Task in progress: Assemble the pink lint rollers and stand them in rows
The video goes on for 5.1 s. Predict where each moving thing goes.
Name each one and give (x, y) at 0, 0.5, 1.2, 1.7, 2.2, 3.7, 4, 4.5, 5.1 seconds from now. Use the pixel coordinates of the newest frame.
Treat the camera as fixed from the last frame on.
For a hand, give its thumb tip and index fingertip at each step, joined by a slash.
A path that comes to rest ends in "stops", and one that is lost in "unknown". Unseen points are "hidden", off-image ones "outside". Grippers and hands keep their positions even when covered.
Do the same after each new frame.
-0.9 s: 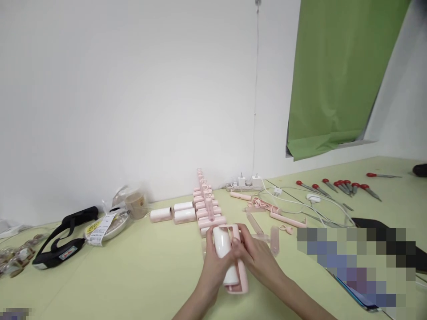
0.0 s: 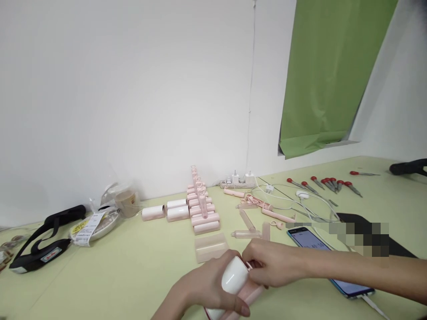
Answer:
white lint roll: (230, 283) (222, 261) (214, 239) (213, 257) (214, 258) (213, 258) stops
pink roller frame: (246, 293) (231, 271) (208, 225) (208, 248) (212, 248) (211, 248) (212, 249) (208, 250) (214, 248)
translucent roller cover: (211, 247) (211, 247) (213, 253) (212, 261) (211, 262) (210, 262) (210, 263) (208, 265) (213, 263)
translucent pink handle: (246, 234) (246, 234) (246, 234) (246, 234) (246, 234) (213, 237) (206, 240) (203, 232) (207, 235)
left hand: (247, 316)/(243, 268) (232, 274)/(230, 237) (206, 260)/(198, 238) (204, 261)/(197, 237) (204, 264)/(199, 245) (203, 264)/(200, 244) (203, 264)/(200, 245) (201, 269)/(196, 253) (217, 223)/(214, 227)
right hand: (258, 274)/(261, 286) (250, 276)/(235, 257) (209, 223)/(203, 217) (213, 231)/(205, 222) (241, 191)/(241, 188) (224, 237)/(218, 234) (213, 239)/(213, 239) (212, 218)/(208, 214) (236, 196)/(235, 191)

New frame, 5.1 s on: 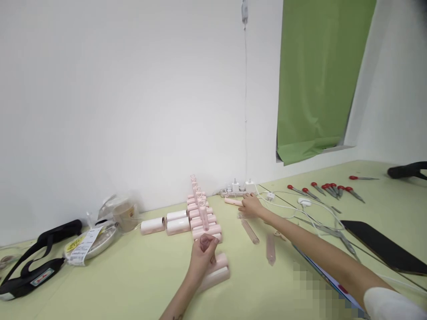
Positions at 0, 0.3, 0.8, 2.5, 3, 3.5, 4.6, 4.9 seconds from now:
white lint roll: (215, 277) (208, 279) (210, 276) (209, 279) (214, 292) hidden (220, 251) (220, 251)
pink roller frame: (217, 263) (213, 264) (215, 262) (216, 276) (221, 279) hidden (214, 243) (214, 243)
translucent roller cover: (216, 282) (213, 283) (215, 282) (220, 294) hidden hidden (211, 261) (211, 261)
translucent pink handle: (209, 250) (207, 252) (209, 250) (208, 252) (206, 261) hidden (208, 231) (208, 231)
pink hanging loop cap: hidden (241, 211) (230, 217) (204, 237) (202, 245) (205, 246) (205, 217) (205, 217)
left hand: (219, 236)/(216, 239) (219, 238)/(216, 244) (218, 237)/(216, 243) (221, 249)/(212, 249) (222, 258)/(215, 259) unknown
right hand: (237, 204)/(236, 200) (236, 201)/(236, 199) (232, 210)/(225, 212) (203, 238)/(201, 255) (196, 256)/(185, 262) (202, 258)/(194, 276) (240, 258)/(234, 247) unknown

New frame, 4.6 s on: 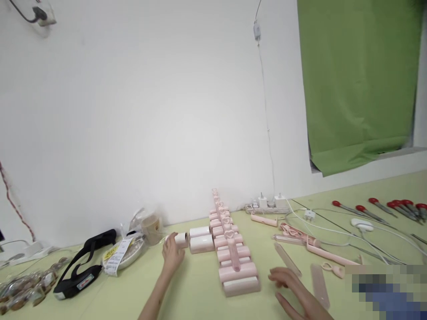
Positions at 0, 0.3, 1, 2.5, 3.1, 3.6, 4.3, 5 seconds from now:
white lint roll: (177, 240) (178, 244) outside outside (261, 294) (267, 297) (271, 294) outside
translucent roller cover: (181, 246) (181, 248) (250, 318) (205, 307) stops
left hand: (184, 249)/(181, 237) (176, 252)/(175, 241) (243, 272)/(237, 273) (255, 308)/(255, 284) (235, 286)/(237, 266) (252, 313)/(261, 289) outside/(270, 298) (249, 282)/(263, 298)

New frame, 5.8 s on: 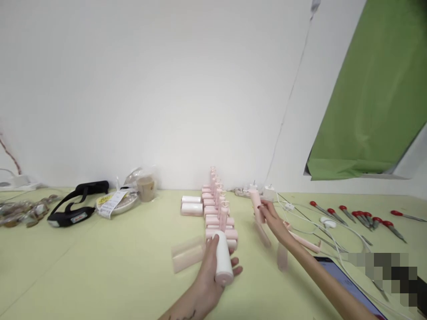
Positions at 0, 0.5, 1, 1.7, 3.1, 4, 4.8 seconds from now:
white lint roll: (222, 258) (241, 261) (275, 282) (217, 284) (228, 279) (234, 281) (235, 285)
translucent roller cover: (188, 254) (188, 254) (188, 254) (188, 254) (229, 290) (234, 288) (236, 291)
pink roller frame: (257, 205) (259, 263) (295, 289) (228, 298) (226, 266) (233, 268) (233, 273)
translucent pink handle: (282, 257) (282, 257) (282, 257) (282, 257) (282, 257) (289, 262) (239, 252)
left hand: (216, 234)/(223, 242) (239, 239)/(231, 232) (283, 263)/(258, 241) (223, 316)/(230, 272) (228, 293)/(218, 255) (222, 283)/(216, 258) (226, 291)/(218, 267)
right hand: (260, 206)/(255, 203) (256, 252)/(248, 248) (291, 274)/(283, 265) (238, 289)/(231, 289) (219, 278)/(217, 265) (281, 247)/(281, 234) (235, 260)/(242, 254)

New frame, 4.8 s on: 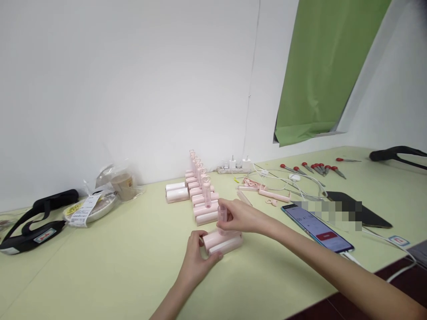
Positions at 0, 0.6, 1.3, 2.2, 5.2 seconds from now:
white lint roll: (225, 245) (232, 251) (229, 247) (228, 238) hidden
pink roller frame: (221, 236) (229, 240) (230, 237) (231, 229) hidden
pink hanging loop cap: (272, 202) (271, 199) (223, 205) (222, 200) (223, 202)
left hand: (217, 253)/(208, 236) (229, 214)/(216, 203) (233, 215)/(226, 225) (229, 220)/(226, 221) (222, 234)/(209, 237)
right hand: (221, 224)/(226, 218) (271, 203)/(273, 204) (224, 208)/(224, 219) (220, 204)/(209, 217) (219, 221)/(218, 238)

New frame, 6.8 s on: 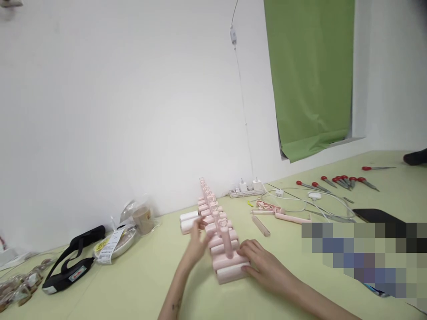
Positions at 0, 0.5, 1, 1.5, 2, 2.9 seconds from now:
white lint roll: (232, 271) (229, 260) (234, 262) stops
translucent roller cover: (233, 277) (231, 267) (234, 267) (238, 267) stops
pink roller frame: (229, 260) (226, 250) (230, 252) stops
white lint roll: (189, 225) (191, 227) (188, 235) (187, 280) (212, 262) (221, 255)
translucent roller cover: (188, 230) (192, 232) (189, 241) (181, 283) (175, 256) (189, 276)
round pink end plug: hidden hidden hidden hidden (200, 263) (191, 246)
round pink end plug: hidden hidden hidden (182, 310) (216, 277) (224, 268)
left hand: (210, 229)/(203, 217) (184, 236)/(181, 232) (186, 232)/(180, 230) (192, 245)/(178, 261) (166, 250)/(161, 243) (193, 246)/(193, 238)
right hand: (247, 265)/(238, 259) (250, 256)/(243, 254) (232, 289)/(219, 284) (197, 250)/(175, 274) (210, 244)/(201, 252) (217, 240)/(206, 247)

